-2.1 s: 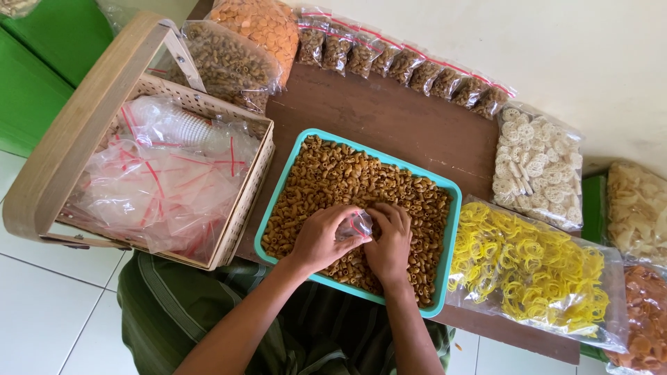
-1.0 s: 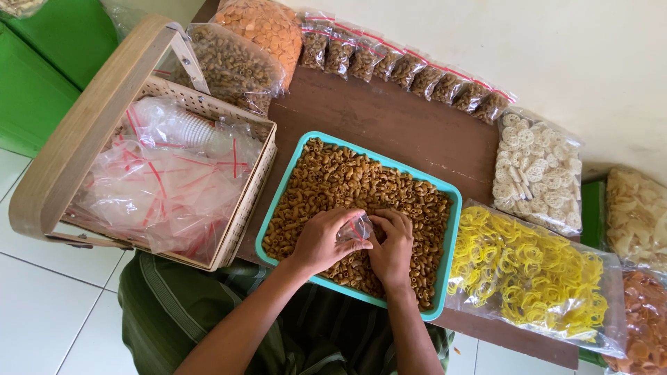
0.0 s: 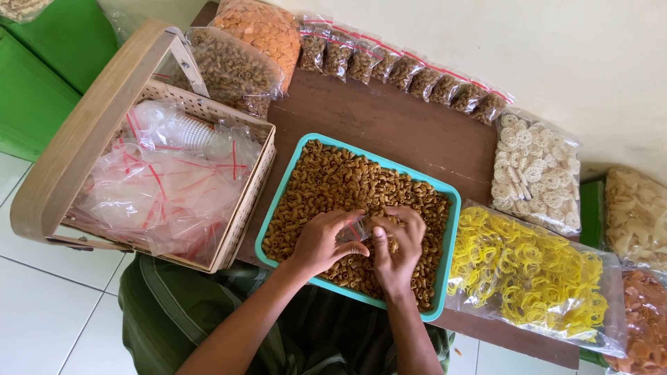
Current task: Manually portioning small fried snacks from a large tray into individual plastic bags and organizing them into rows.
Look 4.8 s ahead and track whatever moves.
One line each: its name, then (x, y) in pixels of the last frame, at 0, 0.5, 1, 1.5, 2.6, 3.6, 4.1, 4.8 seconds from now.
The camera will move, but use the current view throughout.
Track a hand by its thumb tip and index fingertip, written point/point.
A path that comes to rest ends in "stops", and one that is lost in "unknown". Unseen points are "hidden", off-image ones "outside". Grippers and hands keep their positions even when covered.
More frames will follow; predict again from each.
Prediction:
right hand: (380, 222)/(374, 215) (364, 228)/(366, 220) (379, 219)/(376, 218) (383, 214)/(386, 207) (387, 215)/(383, 201) (376, 216)/(381, 202) (384, 215)/(382, 209) (366, 222)/(369, 217)

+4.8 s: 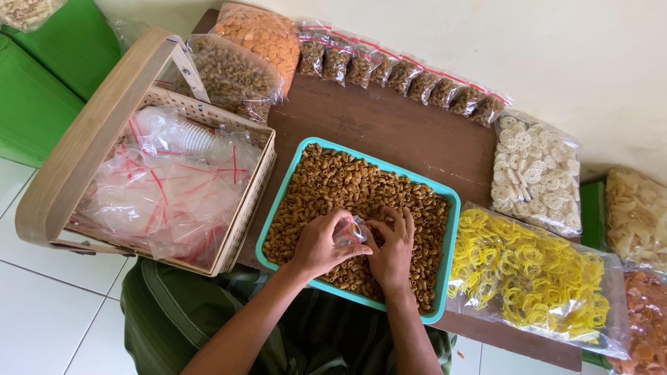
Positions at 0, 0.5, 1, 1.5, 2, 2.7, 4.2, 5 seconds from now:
left hand: (366, 248)/(353, 222) (367, 250)/(353, 222) (361, 242)/(353, 219) (360, 241)/(355, 219) (358, 236)/(350, 216) (359, 239)/(356, 217) (367, 245)/(356, 219) (365, 244)/(356, 219)
right hand: (364, 228)/(367, 222) (377, 231)/(361, 213) (366, 226)/(366, 223) (384, 221)/(378, 205) (364, 223)/(366, 223) (369, 226)/(377, 215) (363, 230)/(365, 228) (368, 215)/(370, 214)

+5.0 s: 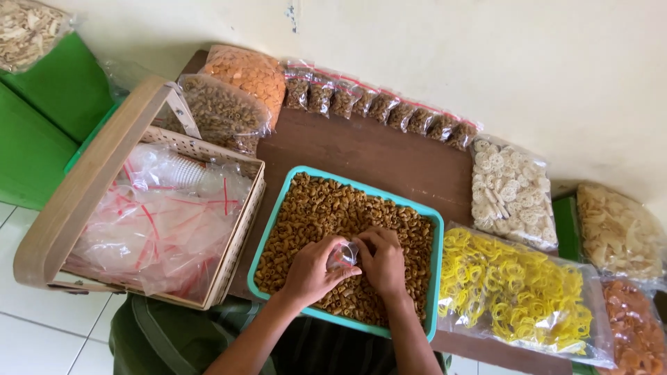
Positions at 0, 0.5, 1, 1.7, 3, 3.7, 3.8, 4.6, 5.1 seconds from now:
small clear zip bag: (343, 255) (346, 256) (347, 255) (348, 254) (350, 252) (355, 254) (357, 257) (347, 263) (346, 256)
left hand: (356, 265)/(346, 242) (363, 268)/(349, 245) (364, 266)/(350, 245) (362, 264)/(351, 244) (365, 263)/(353, 248) (370, 266)/(358, 248) (370, 265)/(356, 248) (360, 268)/(349, 254) (362, 267)/(350, 252)
right hand: (357, 237)/(360, 236) (374, 238)/(375, 231) (361, 246)/(365, 243) (358, 248)/(365, 247) (385, 255)/(387, 252) (379, 256)/(383, 255) (378, 257)/(382, 255) (394, 250)/(395, 247) (375, 236)/(377, 224)

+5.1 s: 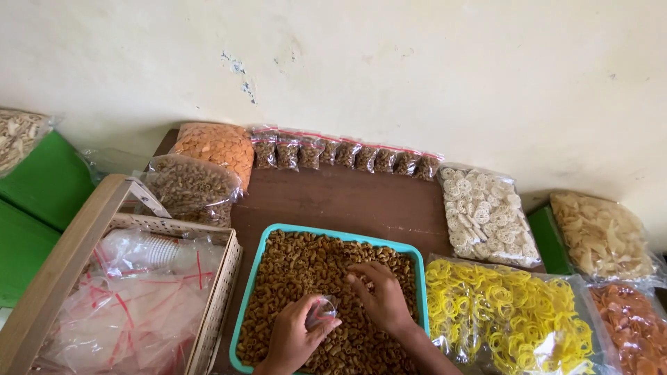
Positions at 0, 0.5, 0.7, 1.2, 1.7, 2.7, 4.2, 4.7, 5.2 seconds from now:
small clear zip bag: (321, 311) (323, 310) (326, 327) (327, 306) (315, 298) (319, 313) stops
left hand: (339, 321)/(326, 305) (336, 320)/(325, 306) (337, 325)/(326, 308) (340, 305)/(332, 297) (335, 303)/(325, 291) (339, 318)/(327, 309) stops
right hand: (348, 286)/(349, 271) (354, 294)/(355, 289) (367, 294)/(366, 290) (339, 301)/(341, 297) (342, 286)/(343, 273) (344, 294)/(346, 277) (341, 300)/(339, 291) (344, 291)/(346, 270) (352, 288)/(351, 283)

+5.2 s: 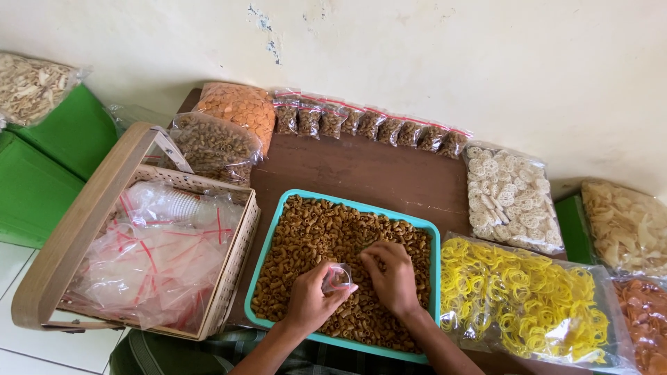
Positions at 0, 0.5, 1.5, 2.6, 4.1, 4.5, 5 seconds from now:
right hand: (365, 258)/(365, 254) (357, 267)/(366, 251) (362, 266)/(367, 249) (358, 271)/(360, 266) (362, 258)/(361, 239) (358, 269)/(362, 261) (360, 263)/(357, 245)

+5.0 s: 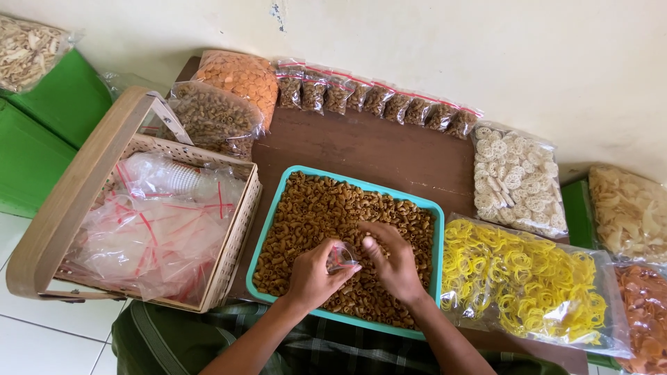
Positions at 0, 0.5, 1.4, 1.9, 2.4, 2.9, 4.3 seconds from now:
right hand: (363, 244)/(360, 225) (361, 247)/(361, 242) (357, 251)/(358, 245) (366, 241)/(359, 230) (356, 254)/(357, 244) (354, 255)/(356, 250) (359, 255)/(368, 238)

